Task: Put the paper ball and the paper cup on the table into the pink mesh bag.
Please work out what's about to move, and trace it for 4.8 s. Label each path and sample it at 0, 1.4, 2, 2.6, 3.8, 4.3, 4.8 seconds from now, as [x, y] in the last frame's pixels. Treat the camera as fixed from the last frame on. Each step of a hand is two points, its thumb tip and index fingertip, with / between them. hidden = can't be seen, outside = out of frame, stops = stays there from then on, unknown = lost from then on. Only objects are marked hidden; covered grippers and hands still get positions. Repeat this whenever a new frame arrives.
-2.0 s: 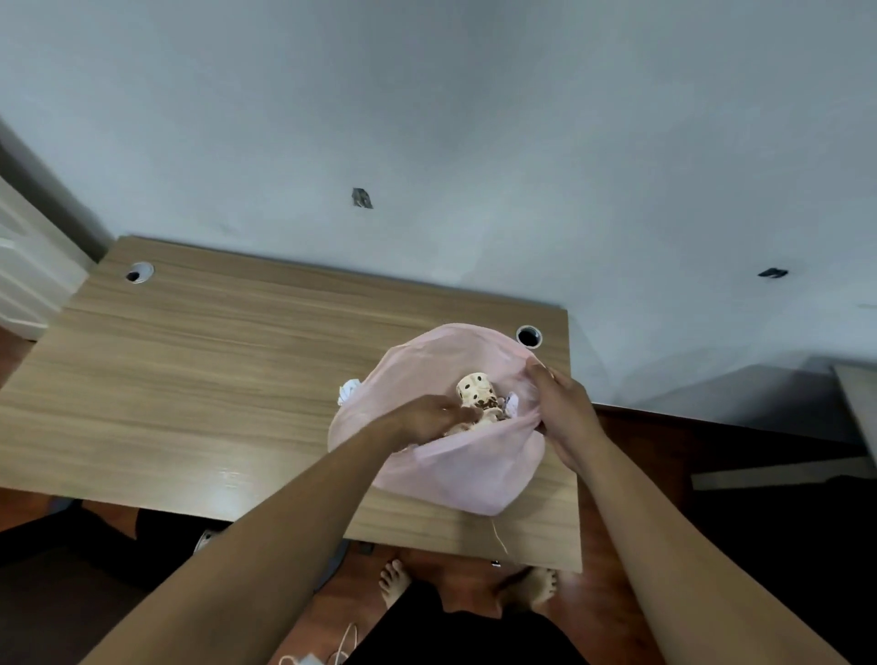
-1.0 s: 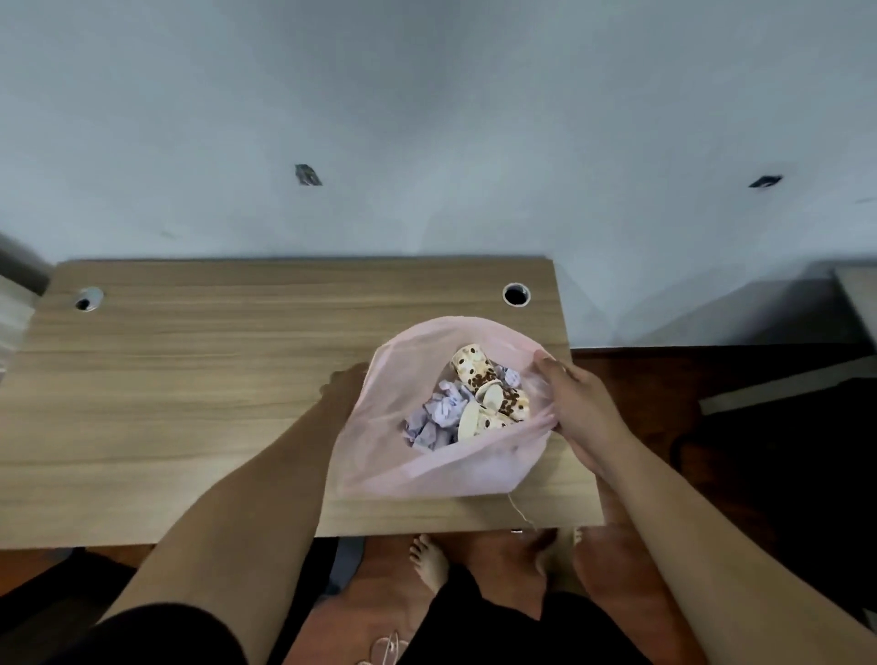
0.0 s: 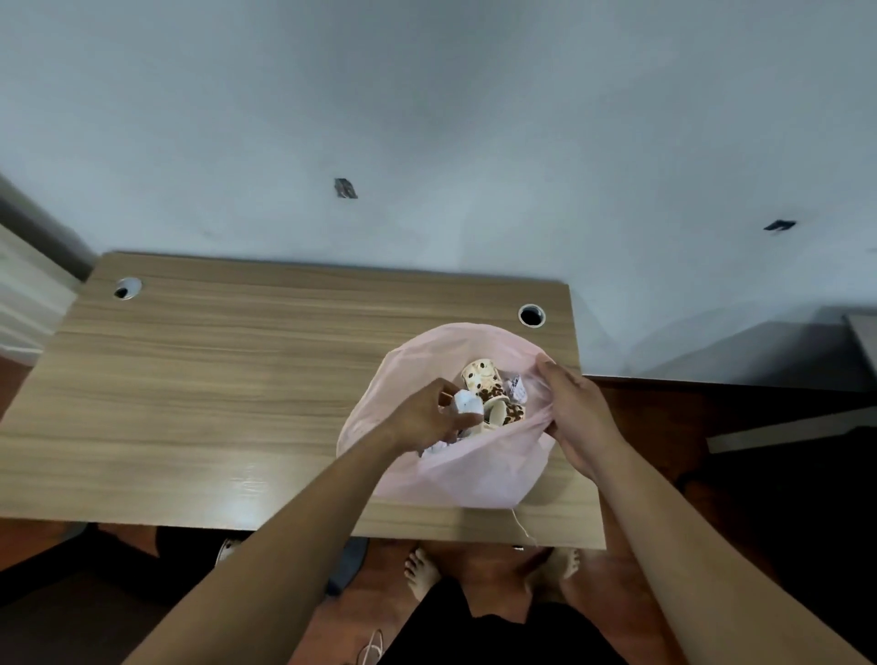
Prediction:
pink mesh bag: [452, 422] [307, 385] [328, 383] stops
black mesh office chair: [171, 583] [171, 583] [171, 583] [150, 651] outside outside outside
left hand: [482, 417]/[462, 400] [151, 367]/[172, 400] [129, 476]/[136, 475] outside outside outside [59, 626]/[98, 610]
right hand: [538, 358]/[520, 369] [385, 343]/[379, 353] [403, 405]/[402, 414] [271, 605]/[263, 617] outside outside [285, 529]/[269, 541]

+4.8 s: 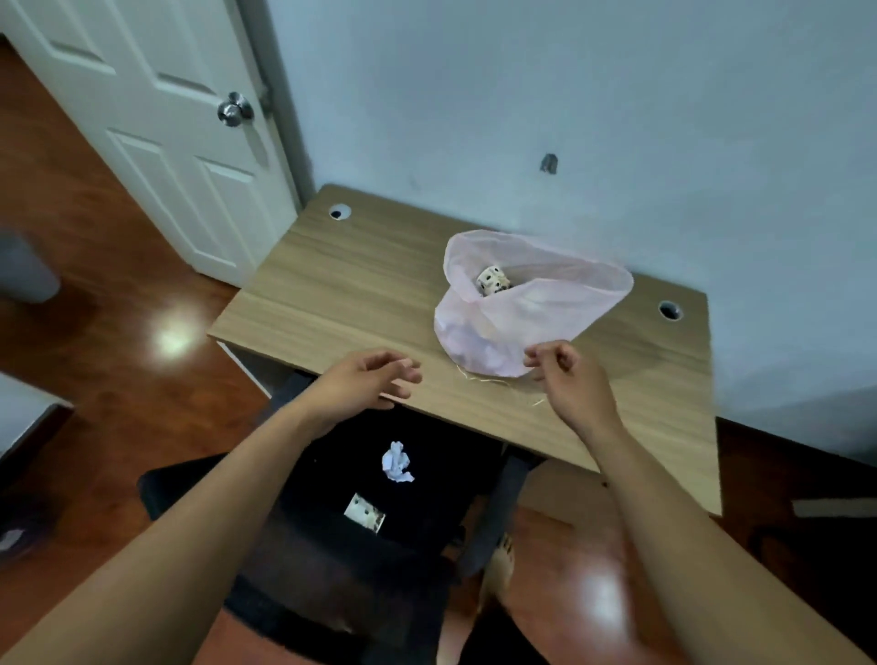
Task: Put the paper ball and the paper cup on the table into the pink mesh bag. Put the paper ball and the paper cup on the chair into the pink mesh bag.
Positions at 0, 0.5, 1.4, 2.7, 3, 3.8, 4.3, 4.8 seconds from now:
pink mesh bag: [521, 302] [517, 298] [362, 404] [318, 446] [318, 464] [329, 461] [315, 450] [319, 449]
crumpled white paper ball: [397, 463] [397, 463] hidden hidden hidden hidden [397, 499] [342, 486]
left hand: [408, 360]/[418, 365] [482, 284]/[475, 299] [240, 368]/[258, 380] [228, 450]/[232, 458] [217, 473]/[227, 483] [296, 498]/[288, 517] [278, 491]/[286, 485] [291, 503]/[299, 498]
right hand: [544, 349]/[529, 355] [548, 251]/[568, 232] [390, 334]/[397, 347] [352, 376]/[342, 389] [363, 388]/[359, 405] [388, 516]/[396, 500] [405, 511]/[397, 488] [358, 502]/[332, 476]

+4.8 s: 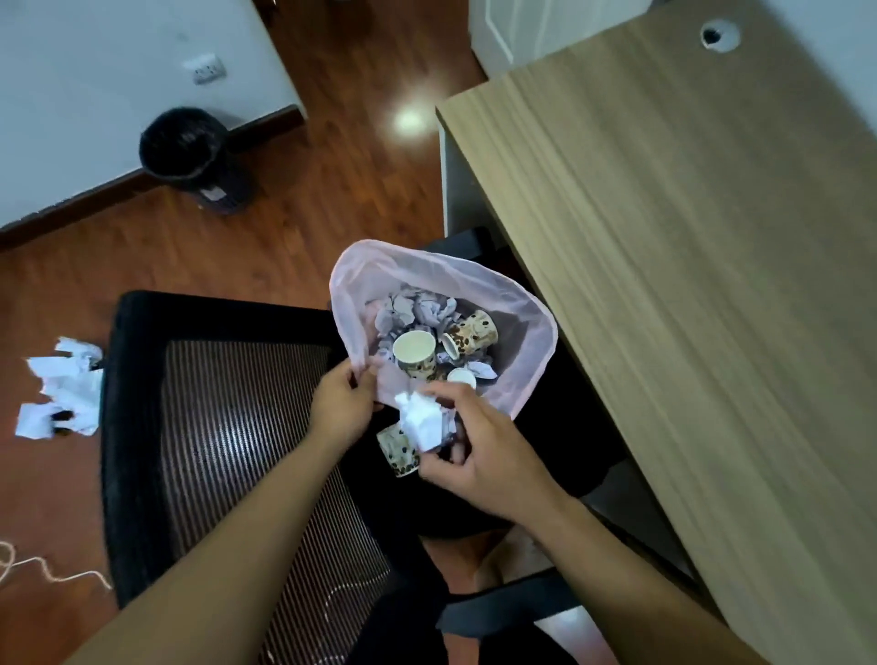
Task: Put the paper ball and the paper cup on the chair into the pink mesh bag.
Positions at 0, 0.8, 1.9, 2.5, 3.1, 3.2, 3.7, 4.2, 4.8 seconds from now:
pink mesh bag: [441, 329] [439, 333] [422, 344] [410, 362] [402, 320] [429, 294] [823, 140] [771, 314] [783, 315]
crumpled white paper ball: [425, 418] [423, 383] [423, 383] [423, 383] hidden hidden hidden hidden hidden
patterned paper cup: [399, 448] [395, 448] [402, 456] [407, 415] hidden hidden hidden hidden hidden
left hand: [370, 366]/[382, 367] [369, 345]/[380, 347] [353, 388]/[364, 397] [338, 393]/[346, 410] [253, 247]/[264, 272] [236, 176]/[255, 202] outside/[625, 31] [643, 238]/[648, 245] [460, 273]/[486, 284]
right hand: [427, 456]/[425, 394] [401, 481]/[401, 442] [385, 515]/[414, 416] [451, 349]/[498, 307] [555, 253]/[553, 298] [676, 208]/[640, 250] outside outside outside

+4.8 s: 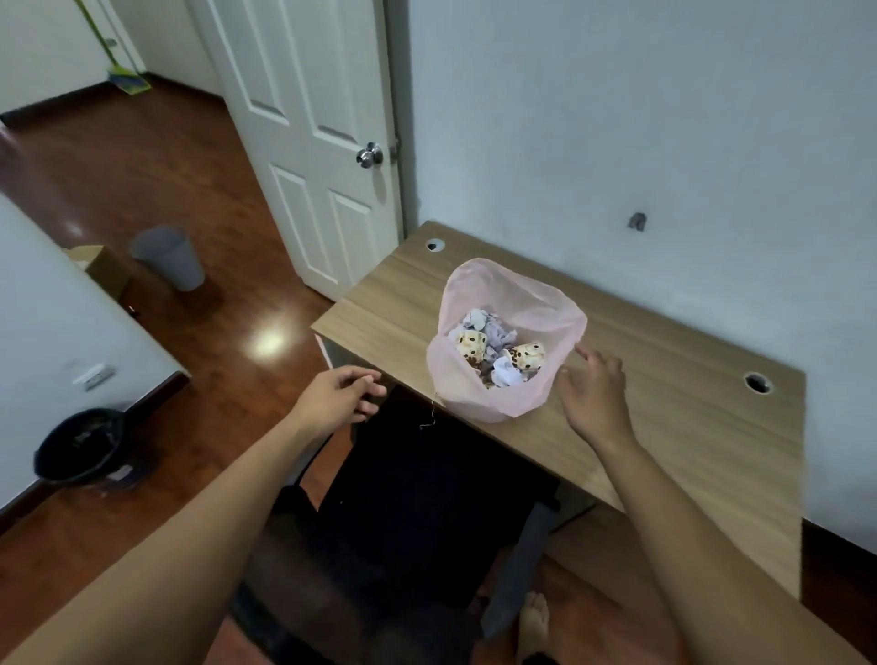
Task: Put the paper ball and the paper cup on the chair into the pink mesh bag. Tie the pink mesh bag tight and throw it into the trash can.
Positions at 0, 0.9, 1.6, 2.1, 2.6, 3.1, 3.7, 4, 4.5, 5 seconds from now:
pink mesh bag: [503, 340] [503, 340] [503, 340] [503, 340] [503, 340] [502, 344] [497, 324] [493, 290] [483, 285] [472, 311]
black mesh office chair: [397, 548] [381, 552] [395, 509] [408, 458] [419, 416] [408, 400] stops
left hand: [369, 377]/[380, 379] [297, 562]/[272, 571] [336, 490]/[305, 500] [372, 418]/[355, 429] [396, 373]/[383, 381] [420, 311]/[423, 334] [440, 245]/[451, 251] [424, 189]/[438, 192] [403, 203]/[433, 195] [410, 205]/[419, 215]
right hand: [562, 378]/[574, 355] [358, 579]/[364, 587] [397, 526]/[409, 572] [431, 456]/[438, 478] [452, 408]/[457, 428] [514, 403]/[505, 407] [572, 342]/[557, 351] [613, 310]/[611, 302] [602, 309]/[588, 295] [587, 303]/[578, 301]

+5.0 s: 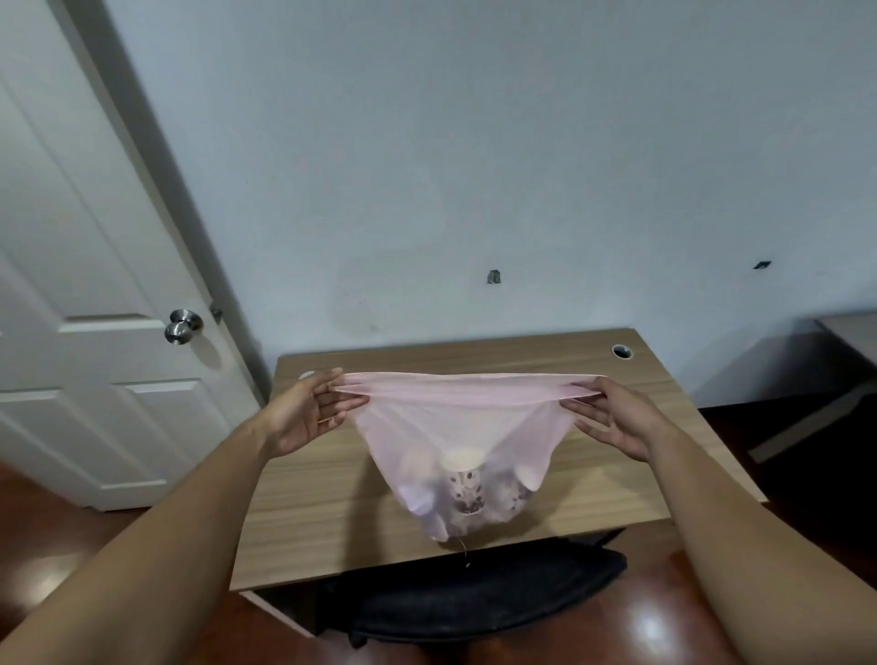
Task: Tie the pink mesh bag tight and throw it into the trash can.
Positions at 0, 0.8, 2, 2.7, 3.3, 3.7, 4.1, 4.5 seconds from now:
pink mesh bag: [463, 446] [477, 405] [458, 467] [464, 473] [470, 460] [462, 448] [458, 444] [463, 465]
left hand: [342, 378]/[355, 382] [348, 341]/[360, 340] [504, 402]/[501, 398] [507, 415]/[482, 430] [391, 318]/[427, 334] [409, 330]/[434, 342] [419, 334]/[450, 351] [392, 320]/[426, 365]
right hand: [584, 386]/[571, 387] [615, 342]/[603, 347] [514, 320]/[515, 347] [490, 365]/[472, 375] [439, 405]/[455, 401] [449, 372]/[491, 394] [457, 350]/[446, 366] [484, 341]/[478, 371]

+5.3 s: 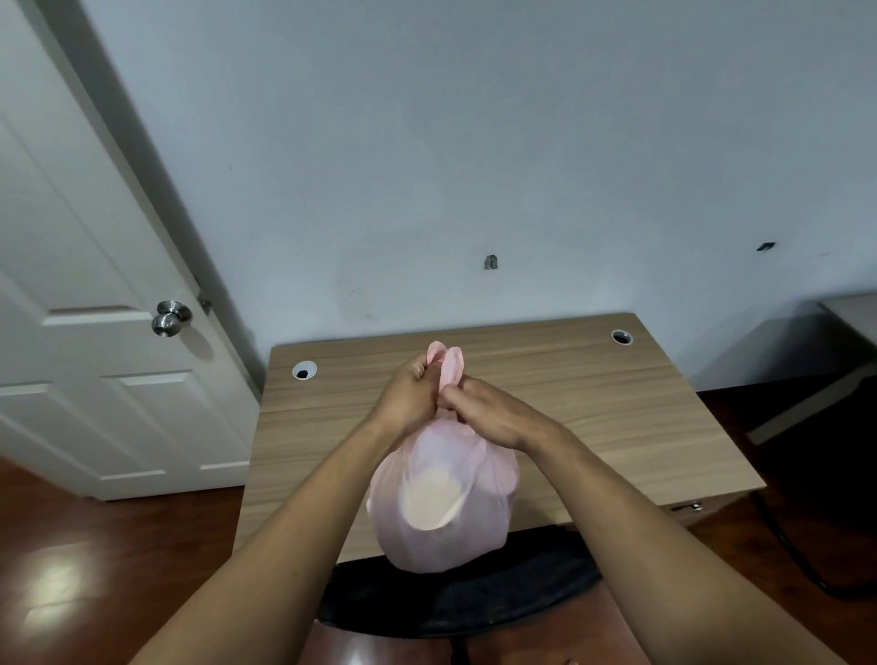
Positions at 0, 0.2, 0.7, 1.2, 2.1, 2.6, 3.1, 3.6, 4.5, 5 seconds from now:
pink mesh bag: [441, 483] [444, 481] [440, 474] [449, 488] [451, 486] [451, 487] [436, 502] [442, 479] [444, 444] [460, 476]
left hand: [443, 366]/[449, 390] [440, 357]/[440, 372] [445, 374]/[452, 376] [438, 376]/[437, 394] [437, 373]/[432, 391] [451, 378]/[450, 390] [444, 387]/[443, 406] [425, 398]/[423, 417] [412, 366]/[418, 379] [431, 392]/[442, 391]
right hand: [437, 392]/[435, 408] [440, 360]/[435, 400] [459, 378]/[458, 399] [453, 390]/[447, 428] [467, 374]/[475, 387] [455, 413]/[455, 429] [437, 440]/[433, 433] [461, 399]/[472, 438] [464, 360]/[454, 398] [479, 376]/[469, 386]

